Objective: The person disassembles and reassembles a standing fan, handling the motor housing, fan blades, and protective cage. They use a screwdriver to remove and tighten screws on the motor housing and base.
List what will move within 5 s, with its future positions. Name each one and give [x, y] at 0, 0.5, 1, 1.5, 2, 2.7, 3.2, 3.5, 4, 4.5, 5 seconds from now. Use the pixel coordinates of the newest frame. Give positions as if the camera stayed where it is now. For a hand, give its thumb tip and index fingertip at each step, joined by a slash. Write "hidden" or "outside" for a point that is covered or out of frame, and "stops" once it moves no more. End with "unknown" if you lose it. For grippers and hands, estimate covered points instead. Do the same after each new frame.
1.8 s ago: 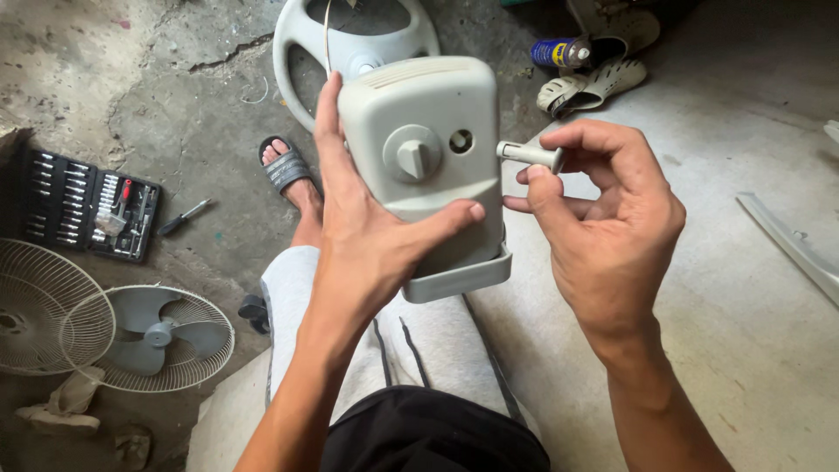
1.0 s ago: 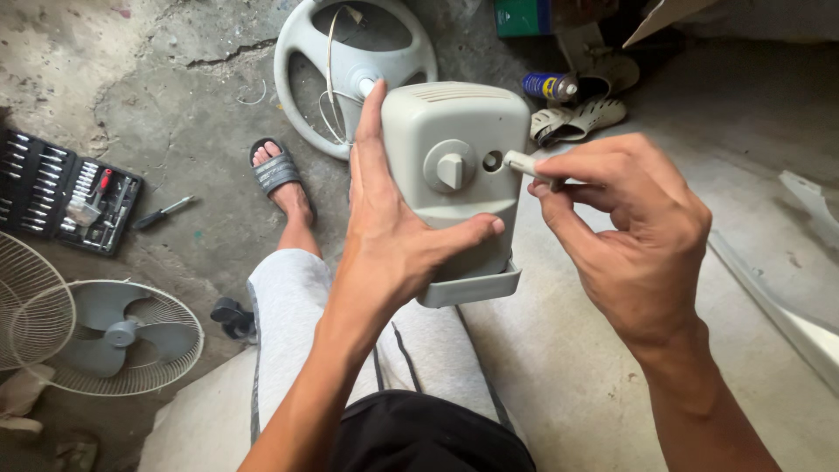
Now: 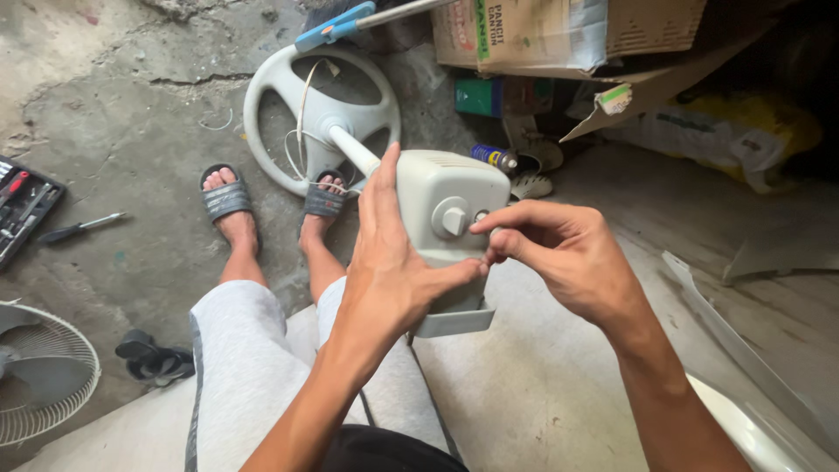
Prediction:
white standing fan (motor housing, pole and base): [446, 229] [436, 237] [452, 234] [465, 237] [472, 229] [475, 234] [468, 236] [451, 234] [403, 214] [365, 198] [394, 161]
small grey oscillation knob: [486, 222] [488, 218] [489, 213] [496, 222] [499, 230] [501, 225] [493, 219] [488, 217] [485, 205] stops
left hand: [480, 266]/[385, 143] [476, 268]/[389, 145] [479, 254]/[386, 134] [483, 263]/[396, 143] [487, 258]/[397, 140] [482, 253]/[394, 139] [480, 257]/[390, 137] [483, 249]/[387, 132] [448, 212]/[435, 144] [444, 211]/[445, 166] [243, 317]/[247, 292]
right hand: [497, 233]/[481, 224] [488, 237]/[475, 239] [493, 232]/[492, 209] [499, 228]/[509, 222] [478, 248]/[495, 232] [480, 233]/[505, 236] [496, 222]/[514, 194] [489, 220]/[509, 197] [473, 253]/[496, 216] [472, 255]/[502, 199] [345, 313]/[314, 313]

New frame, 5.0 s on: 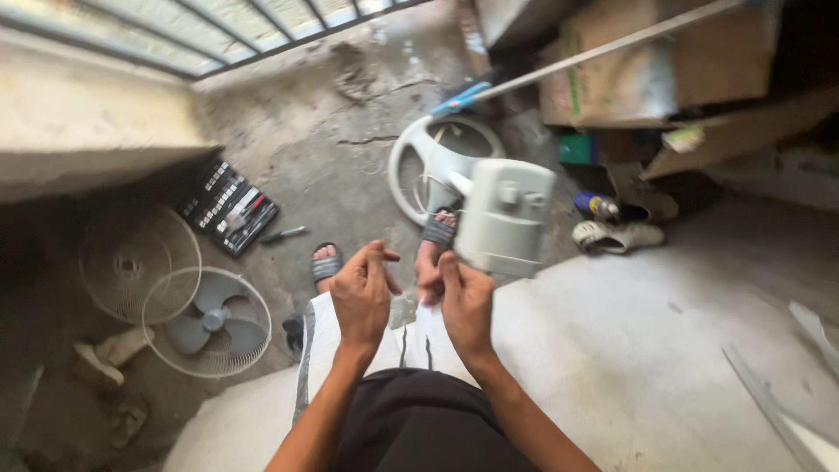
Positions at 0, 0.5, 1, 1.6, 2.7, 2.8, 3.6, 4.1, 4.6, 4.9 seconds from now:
white wire fan cage with centre mounting hole: [134, 265] [134, 265] [134, 265] [134, 265] [42, 288] [64, 293] [306, 344] [375, 348] [360, 363] [356, 362]
left hand: [384, 248]/[387, 241] [198, 258]/[208, 235] [165, 318]/[182, 295] [195, 304]/[202, 307] [103, 340]/[110, 332] [125, 346]/[130, 338] [254, 368]/[257, 359] [266, 350]/[268, 335] [286, 355]/[266, 321] [279, 357]/[260, 325]
right hand: [439, 262]/[421, 265] [172, 249]/[180, 224] [139, 314]/[152, 304] [275, 285]/[275, 288] [230, 303]/[233, 285] [246, 314]/[255, 282] [403, 375]/[419, 359] [462, 403]/[475, 385] [460, 394]/[469, 376] [460, 389]/[468, 371]

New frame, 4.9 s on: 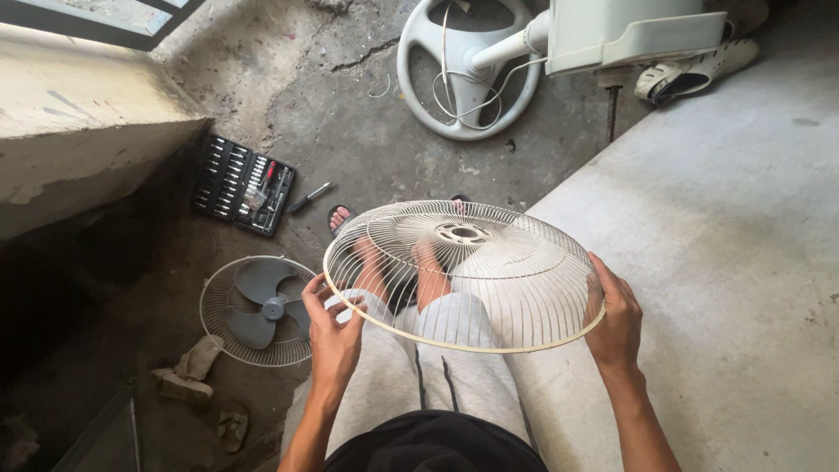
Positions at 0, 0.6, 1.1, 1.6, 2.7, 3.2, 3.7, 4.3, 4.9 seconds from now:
white wire fan cage with centre mounting hole: [464, 271] [458, 272] [456, 271] [453, 267] [100, 330] [154, 271] [163, 255] stops
small silver screw: hidden hidden hidden hidden hidden hidden hidden [230, 179] [212, 184]
left hand: [360, 304]/[325, 276] [357, 301]/[321, 273] [356, 301]/[320, 273] [355, 298]/[319, 271] [114, 335]/[121, 335] [189, 294]/[184, 287] [214, 260]/[204, 260] [208, 239]/[204, 232] [205, 209]/[184, 203]
right hand: [591, 279]/[594, 255] [584, 280]/[588, 256] [582, 280]/[586, 256] [582, 276]/[586, 252] [330, 265]/[332, 256] [274, 180]/[281, 176] [270, 174]/[276, 164] [231, 179]/[235, 184] [205, 179]/[219, 187]

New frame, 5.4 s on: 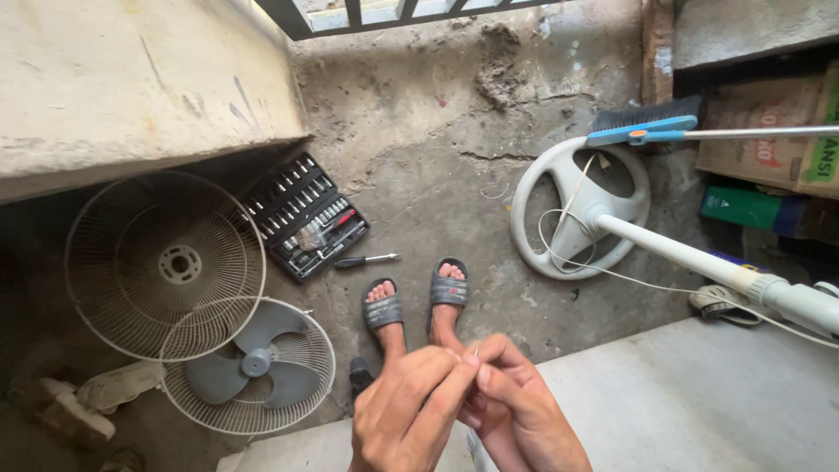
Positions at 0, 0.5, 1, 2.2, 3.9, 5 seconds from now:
white standing fan (motor housing, pole and base): [682, 254] [682, 254] [682, 254] [715, 281] [628, 213] [628, 213]
black-handled screwdriver: [364, 261] [364, 261] [364, 261] [364, 261] [364, 261] [398, 251]
small silver screw: [473, 354] hidden hidden [511, 446] hidden hidden
left hand: [463, 376]/[462, 357] [450, 422]/[448, 404] [521, 357]/[524, 346] [507, 449]/[503, 438] [486, 431]/[490, 419] [497, 287]/[503, 277]
right hand: [489, 369]/[480, 369] [531, 430]/[529, 430] outside outside outside [408, 271]/[417, 261]

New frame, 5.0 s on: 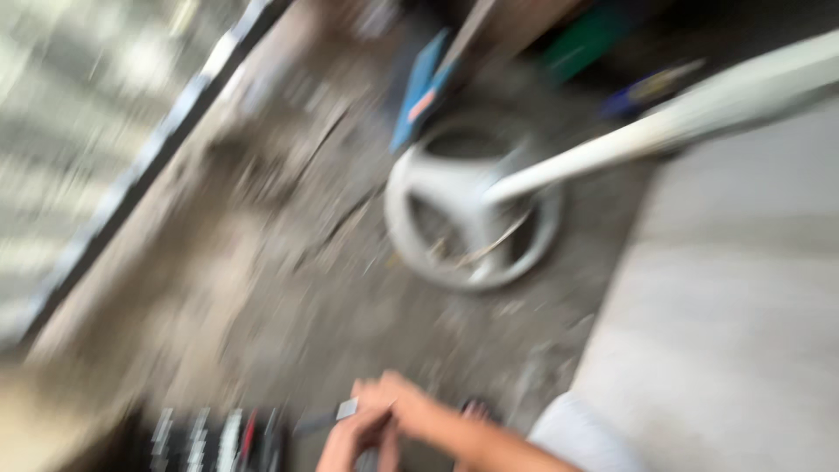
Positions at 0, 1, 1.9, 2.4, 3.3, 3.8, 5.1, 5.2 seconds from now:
black-handled screwdriver: [334, 416] [496, 262] [438, 391] outside outside outside hidden hidden
small silver screw: hidden outside [379, 345] hidden hidden hidden hidden hidden
left hand: [396, 409]/[386, 396] outside [363, 346]/[352, 331] outside outside outside outside outside
right hand: [358, 426]/[362, 403] [522, 267]/[516, 258] [425, 321]/[422, 329] outside outside outside [156, 452]/[155, 448] [155, 456]/[148, 447]

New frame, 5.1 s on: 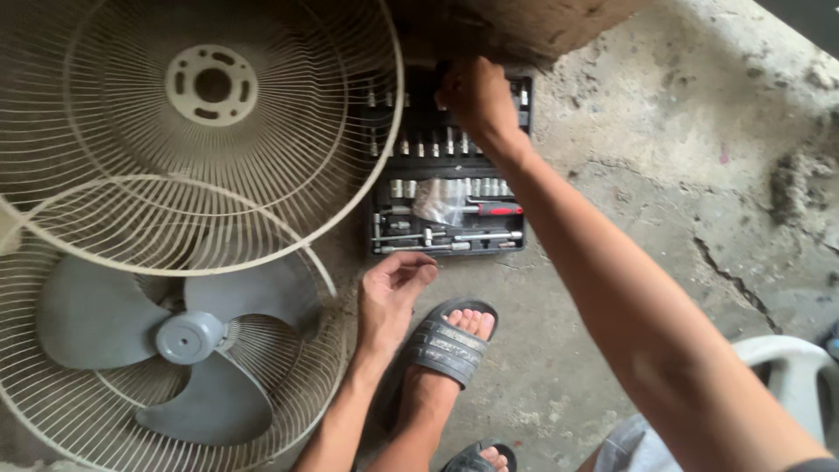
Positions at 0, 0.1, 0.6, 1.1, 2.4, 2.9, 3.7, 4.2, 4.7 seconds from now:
black-handled screwdriver: hidden hidden hidden [495, 176] [806, 408] [725, 402] [608, 370] [538, 351] hidden
small silver screw: hidden hidden hidden [420, 253] [807, 228] hidden hidden hidden hidden
metal screwdriver bit socket: hidden hidden hidden hidden outside hidden hidden [619, 304] hidden
left hand: [434, 269]/[432, 262] [434, 264]/[432, 257] [416, 253]/[416, 244] [412, 255]/[411, 248] [795, 248]/[791, 227] [670, 258]/[670, 241] [791, 344]/[761, 323] [547, 330]/[557, 309] [499, 280]/[502, 255]
right hand: [443, 93]/[447, 90] [442, 93]/[456, 83] [428, 143]/[446, 138] [423, 136]/[441, 132] outside [780, 314]/[766, 293] outside [625, 317]/[577, 295] [543, 303]/[525, 245]

